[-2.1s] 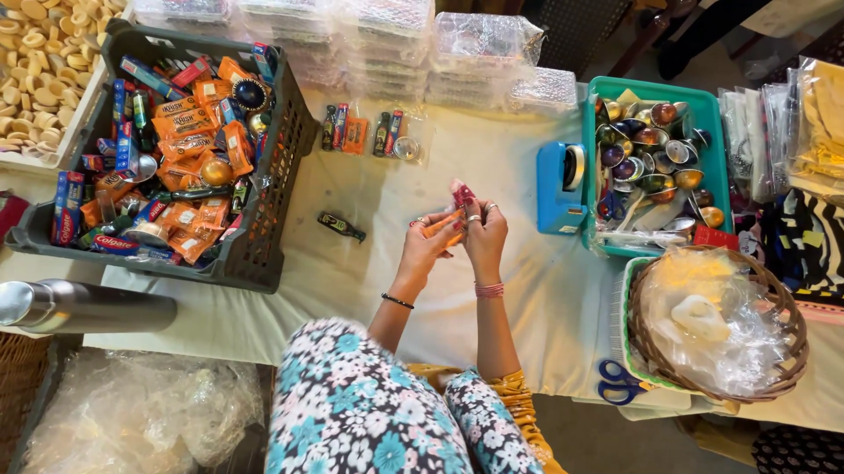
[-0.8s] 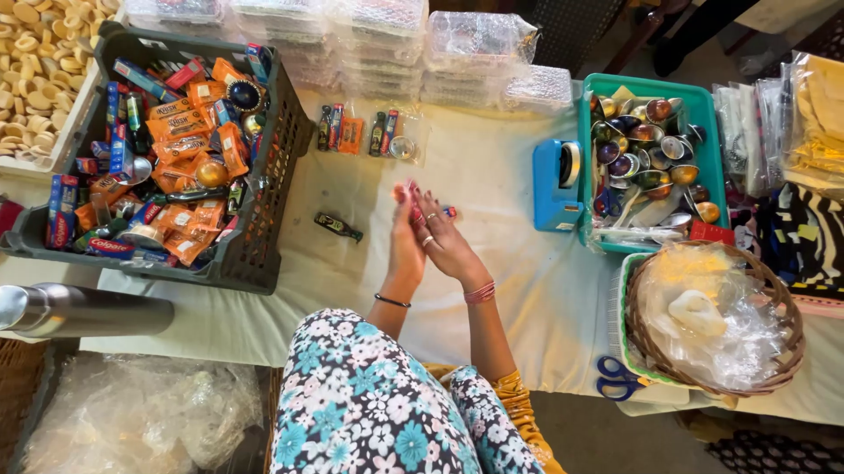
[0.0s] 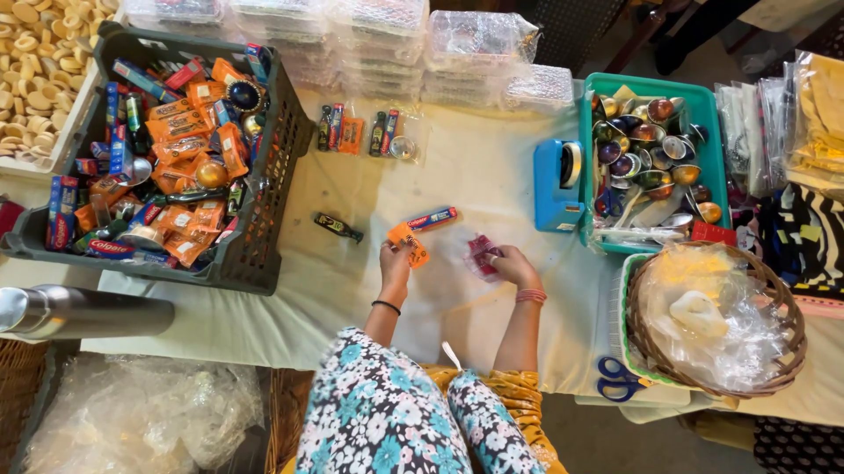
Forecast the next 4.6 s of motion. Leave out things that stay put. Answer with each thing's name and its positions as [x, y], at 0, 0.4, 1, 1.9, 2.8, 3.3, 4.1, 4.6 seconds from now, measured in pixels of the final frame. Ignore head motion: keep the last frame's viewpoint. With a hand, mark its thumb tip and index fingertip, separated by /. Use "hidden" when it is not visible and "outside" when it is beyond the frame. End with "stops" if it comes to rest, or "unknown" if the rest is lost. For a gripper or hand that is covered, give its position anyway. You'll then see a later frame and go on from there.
orange sachet: [407, 245] [400, 253] [388, 266] stops
red sachet strip: [484, 255] [505, 269] stops
small clear plastic bag: hidden hidden hidden hidden [740, 334] [754, 315] [442, 290] [454, 295]
left hand: [410, 241]/[406, 236] [417, 240]/[396, 205] [411, 277]/[391, 249] [406, 280]/[389, 252] [406, 286]/[383, 262] [409, 290]/[388, 267] [404, 290]/[378, 265] [448, 317]/[454, 307]
right hand: [486, 256]/[487, 260] [525, 241]/[528, 236] [526, 258]/[523, 252] [521, 320]/[520, 308] [764, 324]/[790, 329] [811, 322]/[826, 329] [477, 285]/[484, 270] [453, 298]/[450, 275]

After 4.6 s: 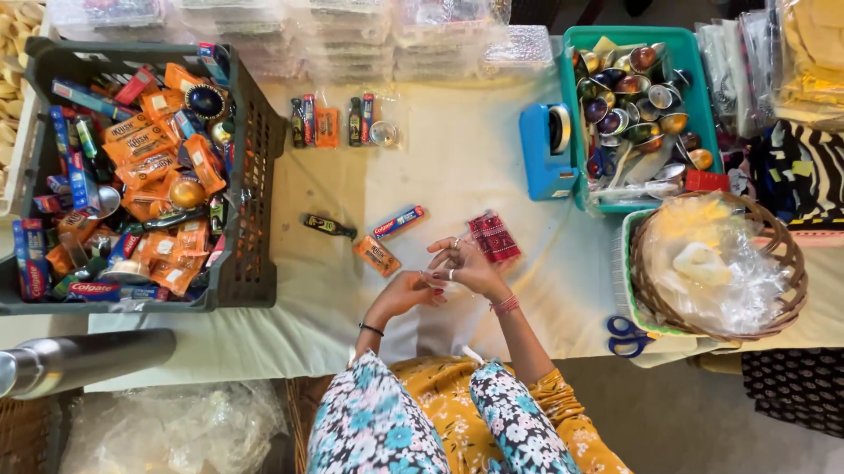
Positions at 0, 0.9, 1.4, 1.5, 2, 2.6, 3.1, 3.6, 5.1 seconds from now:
small dark green bottle: [330, 226] [330, 226] [330, 226] [329, 234] [363, 213] [495, 189] [520, 189] [491, 232] [498, 196]
small clear plastic bag: [438, 270] [426, 270] hidden hidden hidden [421, 214] [447, 206] [412, 171] [440, 217]
left hand: [436, 292]/[441, 283] [421, 264]/[436, 261] [404, 270]/[398, 257] [400, 268]/[397, 255] [414, 261]/[420, 264] [431, 205]/[434, 203] [432, 206]/[443, 207] [388, 184]/[398, 171] [433, 225]/[435, 225]
right hand: [437, 273]/[431, 251] [444, 255]/[448, 241] [355, 263]/[341, 238] [353, 271]/[336, 246] [387, 231]/[375, 221] [535, 182]/[540, 166] [548, 196]/[550, 178] [506, 191]/[500, 179] [502, 192]/[523, 168]

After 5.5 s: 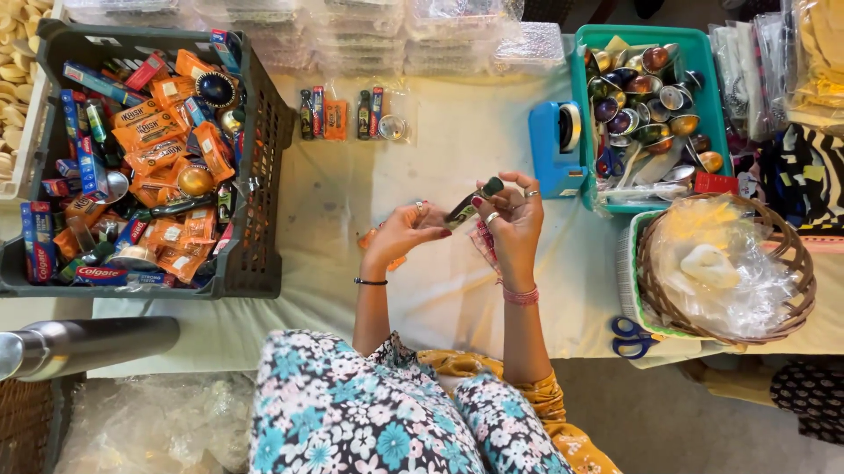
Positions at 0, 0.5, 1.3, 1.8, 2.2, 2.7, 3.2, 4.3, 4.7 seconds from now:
small Colgate toothpaste box: [384, 223] [384, 223] [384, 223] [392, 221] [396, 220] [401, 219] [484, 179] [504, 189] [492, 195]
small dark green bottle: [472, 203] [450, 215] [425, 260] [430, 217] [381, 198] [351, 210] [373, 199] [391, 200] [390, 200]
small clear plastic bag: [455, 221] [457, 234] [446, 249] [450, 218] [388, 185] [358, 193] [399, 194] [419, 198] [418, 199]
left hand: [448, 231]/[453, 218] [454, 233]/[458, 232] [448, 219]/[433, 190] [441, 219]/[445, 216] [397, 190]/[400, 190] [363, 192]/[368, 185] [398, 205]/[396, 202] [418, 210]/[412, 207] [418, 211]/[412, 207]
right hand: [478, 199]/[499, 178] [467, 200]/[484, 193] [449, 249]/[441, 222] [479, 205]/[488, 178] [450, 220]/[450, 212] [413, 226]/[412, 198] [489, 197]/[498, 187] [512, 204]/[528, 190] [503, 210]/[504, 192]

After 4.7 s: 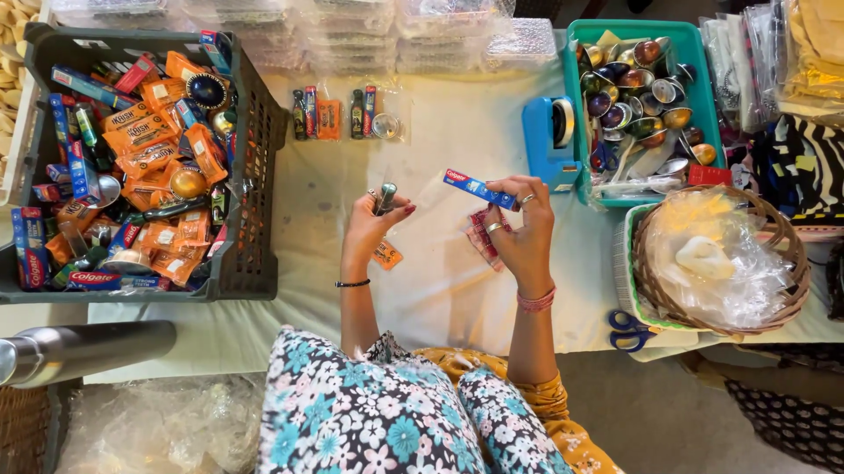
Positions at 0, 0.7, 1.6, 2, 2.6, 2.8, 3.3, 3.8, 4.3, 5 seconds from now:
orange sachet: [385, 254] [385, 254] [385, 254] [385, 254] [385, 254] [385, 254] [385, 254] [425, 218] [466, 181] [442, 225]
small Colgate toothpaste box: [480, 190] [471, 204] [454, 227] [443, 240] [427, 213] [426, 212] [383, 200] [377, 207] [402, 228] [407, 244]
small dark green bottle: [384, 199] [409, 215] [432, 233] [427, 234] [410, 218] [409, 216] [367, 206] [360, 214] [387, 222] [392, 235]
small clear plastic bag: [411, 198] [425, 215] [452, 224] [449, 231] [435, 203] [433, 202] [391, 190] [382, 196] [408, 217] [417, 237]
left hand: [412, 210]/[406, 206] [426, 229]/[426, 217] [450, 220]/[460, 223] [444, 214]/[455, 213] [426, 198]/[432, 194] [423, 199]/[427, 198] [382, 189]/[385, 178] [373, 193]/[378, 184] [412, 217]/[407, 217] [415, 240]/[411, 238]
right hand: [494, 206]/[494, 187] [489, 210]/[494, 180] [481, 204]/[477, 196] [464, 208]/[462, 203] [464, 202]/[464, 200] [468, 197]/[465, 200] [451, 206]/[444, 206] [394, 268]/[382, 245] [489, 196]/[496, 178] [465, 227]/[456, 213]

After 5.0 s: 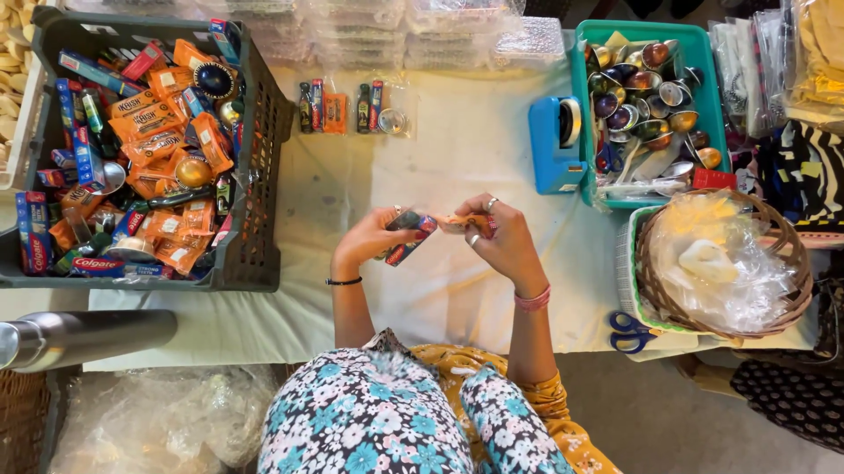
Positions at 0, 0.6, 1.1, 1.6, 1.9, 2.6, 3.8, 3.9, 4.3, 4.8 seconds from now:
orange sachet: [464, 221] [467, 227] [453, 231] [435, 242] [434, 231] [437, 238] [449, 249] [448, 249] [441, 251] [439, 236]
small Colgate toothpaste box: [411, 240] [418, 241] [420, 238] [417, 236] [415, 227] [427, 232] [434, 245] [433, 246] [426, 249] [421, 235]
small dark green bottle: [397, 230] [404, 231] [403, 228] [400, 224] [396, 219] [412, 233] [420, 247] [418, 248] [412, 249] [408, 240]
small clear plastic bag: [422, 233] [429, 235] [431, 234] [426, 231] [421, 221] [431, 232] [439, 241] [437, 242] [432, 244] [428, 233]
left hand: [420, 236]/[415, 233] [427, 239]/[434, 234] [421, 237]/[428, 226] [417, 232]/[424, 219] [412, 224]/[420, 209] [417, 215]/[427, 208] [429, 225]/[435, 219] [427, 222]/[433, 221] [421, 221]/[427, 221] [404, 206]/[415, 206]
right hand: [472, 225]/[463, 210] [465, 231]/[463, 211] [467, 219]/[469, 214] [467, 214]/[467, 210] [459, 215]/[477, 172] [455, 219]/[450, 217] [467, 217]/[457, 220] [466, 217]/[452, 218] [474, 217]/[450, 220] [451, 242]/[441, 222]

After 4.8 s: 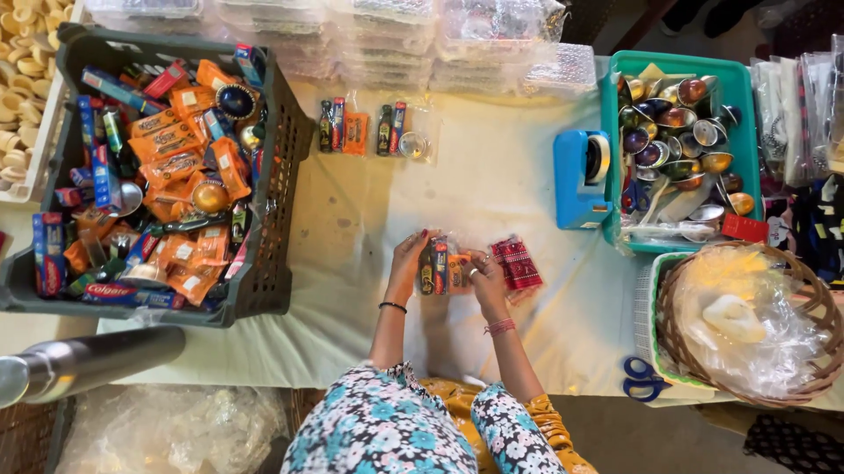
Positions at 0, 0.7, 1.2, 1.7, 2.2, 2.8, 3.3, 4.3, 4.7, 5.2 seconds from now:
orange sachet: [460, 270] [485, 220] [480, 153] [477, 143] stops
small Colgate toothpaste box: [440, 265] [467, 211] [463, 146] [462, 136] stops
small dark green bottle: [427, 269] [452, 212] [451, 150] [450, 139] [445, 134] stops
small clear plastic bag: [448, 263] [471, 207] [467, 143] [463, 133] stops
left hand: [425, 234]/[436, 234] [405, 236]/[416, 232] [391, 228]/[421, 221] [387, 226]/[420, 221] [384, 225]/[418, 221] [403, 239]/[418, 236] [229, 194]/[211, 182] [233, 206]/[216, 188] [226, 201]/[196, 200] [163, 225]/[139, 215]
right hand: [471, 273]/[462, 251] [490, 204]/[488, 198] [486, 141]/[484, 132] [483, 130]/[483, 123] [474, 174]/[494, 151] [469, 274]/[477, 247] [471, 278]/[477, 253] stops

